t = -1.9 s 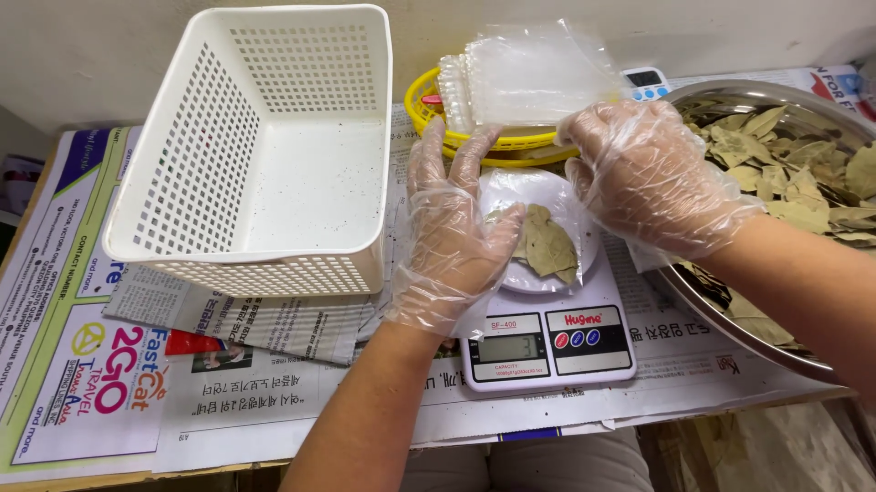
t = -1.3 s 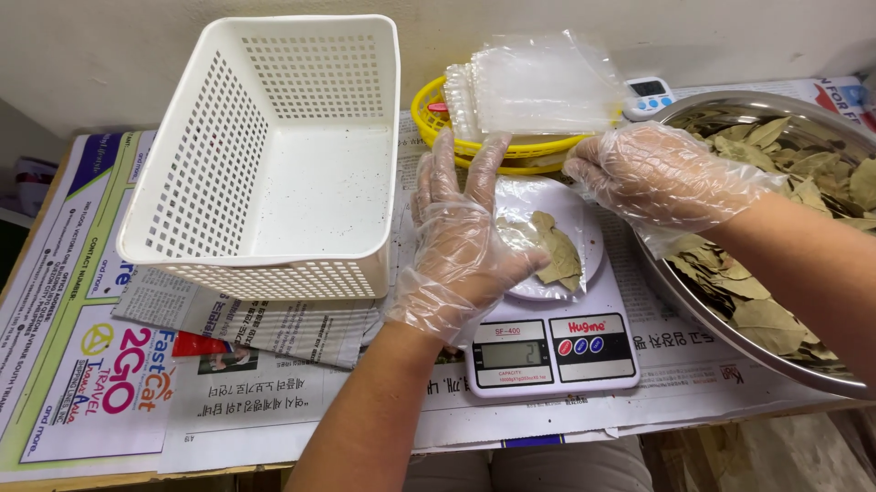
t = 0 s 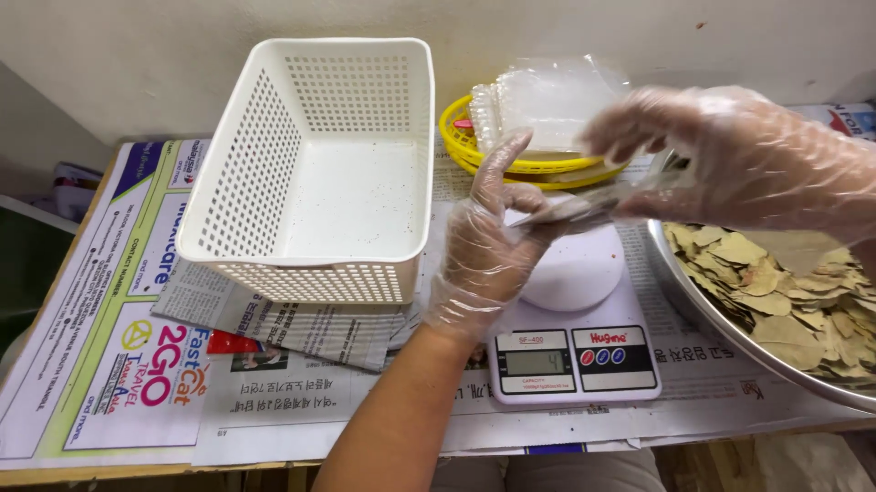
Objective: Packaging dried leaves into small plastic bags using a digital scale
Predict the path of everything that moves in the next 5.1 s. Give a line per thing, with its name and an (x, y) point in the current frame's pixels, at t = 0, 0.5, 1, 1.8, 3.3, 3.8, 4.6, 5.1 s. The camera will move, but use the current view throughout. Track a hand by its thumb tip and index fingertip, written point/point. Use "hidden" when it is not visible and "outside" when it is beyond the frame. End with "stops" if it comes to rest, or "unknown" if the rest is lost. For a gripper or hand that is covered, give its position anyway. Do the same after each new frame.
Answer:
small clear bag of dried leaves: (575, 208) (424, 150) (326, 112) (329, 107) (337, 116) stops
small clear plastic bag: hidden hidden hidden hidden hidden (554, 101) (699, 55) (775, 102)
left hand: (575, 217)/(517, 135) (544, 205)/(485, 147) (545, 240)/(551, 200) (545, 223)/(541, 192) (475, 231)/(465, 169) (426, 237)/(397, 229) (434, 219)/(412, 220) (515, 238)/(464, 200)

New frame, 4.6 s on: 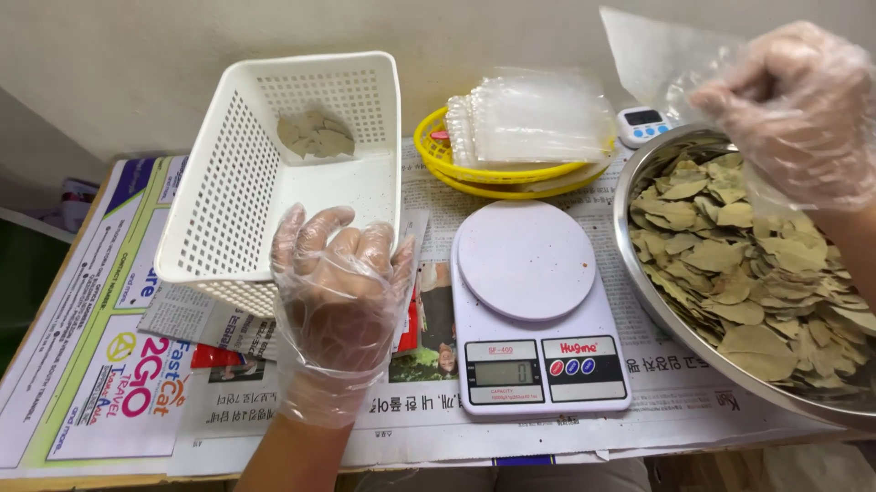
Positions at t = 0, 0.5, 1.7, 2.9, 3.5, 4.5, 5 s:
small clear plastic bag: (671, 68) (745, 114) (701, 230) (699, 219) (695, 217) (692, 234) (713, 236)
bunch of dried bay leaves: hidden hidden hidden (792, 254) (754, 272) (779, 215) (839, 147)
left hand: (404, 235)/(383, 236) (479, 254)/(423, 219) (674, 198)/(670, 218) (662, 192)/(645, 224) (661, 191)/(641, 224) (656, 203)/(646, 210) (657, 188)/(652, 221)
right hand: (692, 76)/(729, 96) (765, 143)/(771, 155) (758, 225)/(750, 270) (803, 286)/(786, 276) (755, 304)/(737, 269) (786, 217)/(781, 207) (847, 144)/(847, 143)

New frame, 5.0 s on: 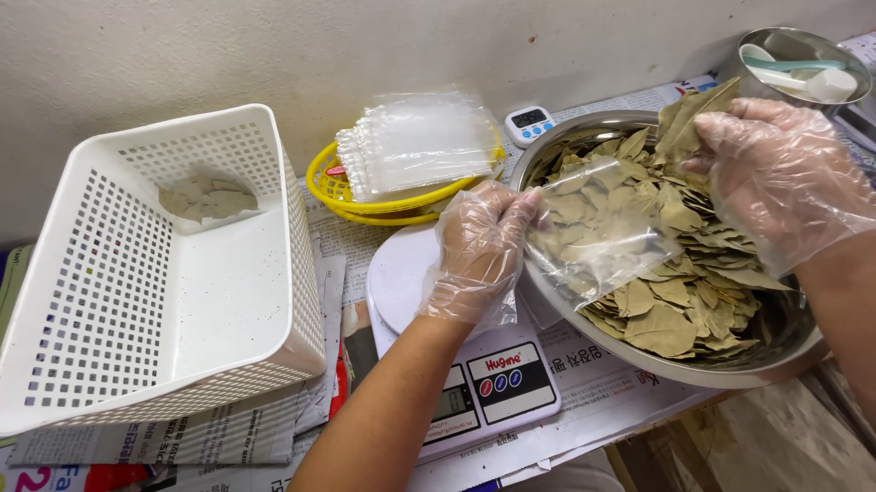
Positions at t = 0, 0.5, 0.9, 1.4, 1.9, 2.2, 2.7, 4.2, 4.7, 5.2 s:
small clear plastic bag: (600, 230) (603, 246) (590, 261) (591, 258) (617, 251) (617, 261) (605, 257) (584, 235) (581, 232) (575, 211)
bunch of dried bay leaves: (691, 126) (586, 212) (570, 241) (560, 266) (590, 245) (595, 256) (584, 253) (556, 235) (560, 232) (552, 223)
left hand: (540, 193)/(545, 223) (556, 200)/(567, 195) (559, 218)/(579, 202) (567, 219)/(586, 204) (565, 266)/(580, 215) (570, 264)/(584, 211) (569, 253)/(588, 205) (536, 243)/(556, 201) (540, 233)/(562, 192) (529, 216)/(554, 175)
right hand: (696, 122)/(697, 121) (603, 205)/(595, 201) (596, 213)/(576, 207) (587, 239)/(566, 245) (614, 192)/(603, 198) (609, 222)/(587, 210) (630, 213)/(591, 198) (632, 201)/(623, 188) (606, 237)/(595, 235) (654, 183)/(599, 236)

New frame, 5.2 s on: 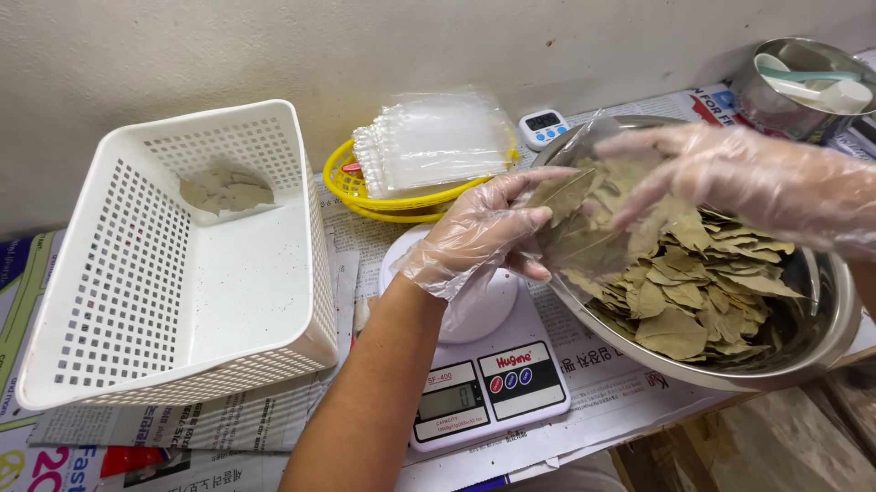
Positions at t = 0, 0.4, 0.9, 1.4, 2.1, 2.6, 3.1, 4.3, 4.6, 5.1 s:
small clear plastic bag: (595, 212) (596, 212) (574, 200) (551, 196) (588, 221) (602, 221) (607, 228) (612, 221) (611, 218) (602, 223)
bunch of dried bay leaves: (572, 223) (575, 226) (551, 221) (522, 211) (556, 227) (561, 238) (565, 244) (574, 246) (577, 240) (566, 239)
bunch of dried bay leaves: hidden hidden hidden (623, 236) (648, 120) (676, 90) (681, 117) (599, 197) (597, 208) (589, 208)
left hand: (550, 215)/(574, 175) (558, 217)/(577, 181) (529, 244)/(531, 215) (502, 230)/(511, 199) (540, 249)/(547, 214) (543, 259)/(553, 216) (543, 262)/(556, 217) (558, 255)/(564, 210) (561, 251)/(574, 204) (552, 243)/(556, 206)
right hand: (681, 184)/(618, 237) (639, 229)/(621, 259) (651, 176)/(651, 178) (623, 247)/(624, 241) (645, 132)/(661, 98) (697, 57)/(702, 58) (682, 114)/(716, 65) (653, 189)/(656, 169) (627, 220)/(623, 213) (630, 206)/(618, 211)

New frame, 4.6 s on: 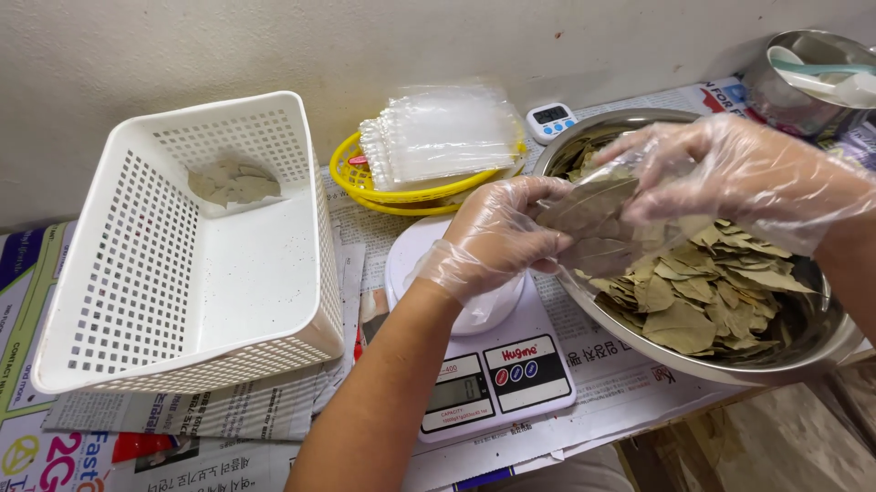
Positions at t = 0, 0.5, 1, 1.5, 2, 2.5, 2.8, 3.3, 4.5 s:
small clear plastic bag: (616, 212) (606, 218) (590, 216) (576, 224) (537, 228) (492, 233) (451, 249) (448, 271) (454, 269)
bunch of dried bay leaves: (582, 235) (570, 234) (563, 234) (545, 239) hidden hidden hidden hidden hidden
bunch of dried bay leaves: (602, 202) (593, 203) (580, 203) (568, 213) hidden hidden hidden hidden hidden
left hand: (565, 247)/(578, 199) (556, 238)/(561, 201) (554, 242)/(554, 203) (533, 255)/(530, 220) (522, 272)/(516, 248) (465, 273)/(486, 273) (398, 276)/(372, 212) (392, 283)/(396, 227) (447, 327)/(464, 297)
right hand: (632, 215)/(628, 208) (635, 201)/(623, 206) (622, 175)/(619, 179) (632, 130)/(623, 146) (604, 187)/(575, 130) (551, 197)/(507, 139) (483, 205)/(443, 183) (485, 191)/(481, 175) (474, 220)/(495, 216)

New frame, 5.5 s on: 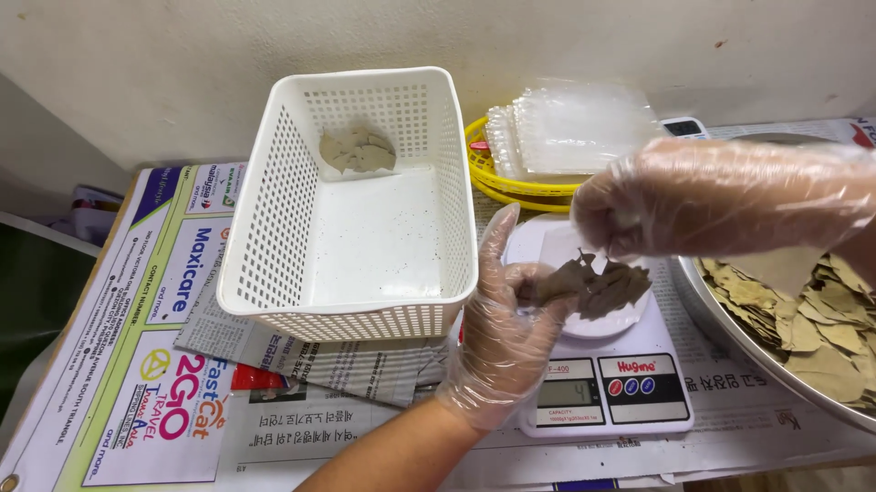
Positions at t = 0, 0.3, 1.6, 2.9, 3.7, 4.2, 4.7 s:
small clear plastic bag: (591, 273) (552, 110) (396, 144) stops
small clear plastic bag: hidden hidden hidden hidden (586, 126) (718, 92) (811, 222)
left hand: (575, 299)/(505, 212) (555, 283)/(498, 215) (608, 337)/(608, 327) (449, 348)/(403, 277) (495, 274)/(525, 281) (756, 216)/(727, 87) (780, 217)/(691, 143)
right hand: (619, 236)/(613, 254) (642, 11)/outside (434, 81)/(445, 105) (503, 74)/(511, 66) (623, 121)/(620, 118) (759, 114)/(774, 116) outside

